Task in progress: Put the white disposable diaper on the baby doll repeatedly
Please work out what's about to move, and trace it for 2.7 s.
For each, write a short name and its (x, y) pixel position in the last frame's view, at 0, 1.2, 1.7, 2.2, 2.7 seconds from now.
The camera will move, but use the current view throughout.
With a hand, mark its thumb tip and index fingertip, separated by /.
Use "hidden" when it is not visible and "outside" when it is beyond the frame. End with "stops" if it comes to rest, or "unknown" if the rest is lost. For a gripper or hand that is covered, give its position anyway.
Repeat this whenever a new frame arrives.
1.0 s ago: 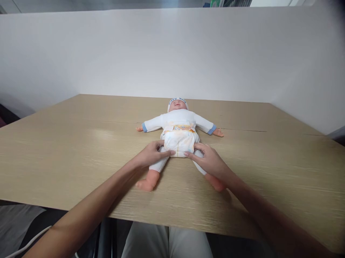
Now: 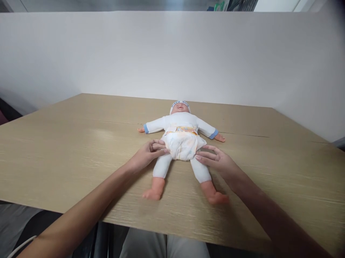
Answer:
baby doll in white outfit: (182, 130) (182, 133) (239, 251) outside hidden
white disposable diaper: (182, 144) (184, 146) outside outside hidden
left hand: (170, 150)/(166, 146) (166, 126)/(157, 127) outside/(154, 252) outside unknown
right hand: (196, 156)/(202, 148) (200, 129)/(202, 128) (233, 174)/(220, 160) outside outside

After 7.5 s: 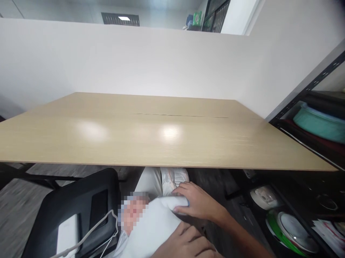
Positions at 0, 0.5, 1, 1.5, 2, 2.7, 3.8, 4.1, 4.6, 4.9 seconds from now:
baby doll in white outfit: (164, 229) (168, 244) (195, 237) (177, 158) (170, 137) (169, 119) (168, 115) stops
white disposable diaper: (175, 178) (175, 178) (175, 178) (175, 178) (175, 178) (175, 178) (175, 178) (176, 199) (190, 208) (179, 195)
right hand: (175, 215)/(172, 199) (175, 210)/(173, 199) (218, 197)/(210, 174) (198, 144)/(197, 137) (187, 129)/(188, 127) (182, 117)/(184, 111) unknown

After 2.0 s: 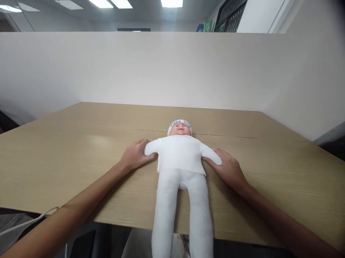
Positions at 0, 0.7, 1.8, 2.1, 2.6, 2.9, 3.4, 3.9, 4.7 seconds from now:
baby doll in white outfit: (181, 168) (179, 138) (180, 139) (180, 139) (180, 139) (180, 139) (180, 139) (180, 139) (179, 133)
white disposable diaper: outside outside outside outside hidden hidden outside (187, 257) (181, 215)
left hand: (155, 153)/(151, 148) (159, 132)/(155, 126) unknown
right hand: (205, 157)/(207, 152) (197, 135)/(199, 128) unknown

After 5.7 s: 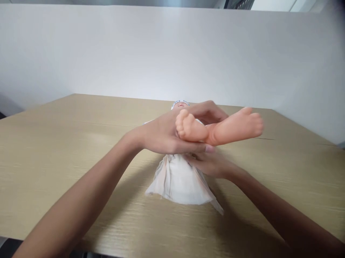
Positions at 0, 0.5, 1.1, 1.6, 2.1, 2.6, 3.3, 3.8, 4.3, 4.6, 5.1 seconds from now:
baby doll in white outfit: (191, 125) (186, 135) (184, 138) stops
white disposable diaper: (188, 201) (186, 182) (186, 182) (185, 180) (185, 141) (182, 142) (181, 150) (180, 152) (182, 152) (182, 153) (182, 144)
left hand: (215, 155)/(225, 133) (191, 191)/(203, 165) (152, 183)/(172, 180) (161, 188)/(169, 181) (178, 120)/(172, 127) (175, 121)/(170, 132) (210, 141)/(202, 137) (206, 146)/(200, 134) (202, 146)/(202, 129) (203, 145)/(205, 122) (156, 141)/(152, 138)

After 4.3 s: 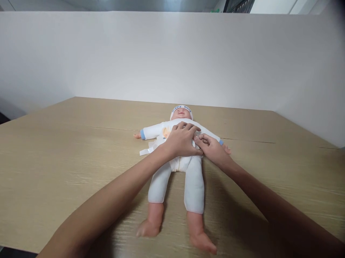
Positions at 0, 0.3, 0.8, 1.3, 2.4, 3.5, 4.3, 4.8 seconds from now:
white disposable diaper: (180, 158) (180, 158) (180, 150) stops
left hand: (200, 151)/(201, 134) (201, 150)/(204, 127) (154, 146)/(151, 143) (152, 149)/(142, 154) (176, 127)/(164, 137) (166, 126)/(165, 129) (179, 170)/(165, 171) (175, 167)/(171, 166)
right hand: (191, 136)/(196, 144) (199, 154)/(194, 140) (198, 152)/(192, 136) (163, 138)/(162, 130) (167, 126)/(169, 117) (181, 131)/(181, 128) (186, 173)/(191, 180) (183, 177)/(185, 174)

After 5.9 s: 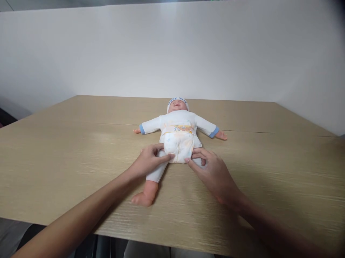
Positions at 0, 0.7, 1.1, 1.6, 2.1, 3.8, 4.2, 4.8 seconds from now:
baby doll in white outfit: (178, 131) (178, 131) (178, 131) (178, 131) (178, 131) outside outside outside
white disposable diaper: (178, 144) (179, 145) (179, 145) (179, 145) (180, 145) outside outside hidden
left hand: (175, 155)/(172, 157) (175, 153)/(172, 149) (176, 152)/(174, 155) (171, 146)/(169, 148) (160, 153)/(158, 145) unknown
right hand: (187, 158)/(190, 157) (187, 156)/(190, 161) (187, 157)/(190, 161) (189, 155)/(191, 159) (195, 165)/(195, 157) outside outside outside

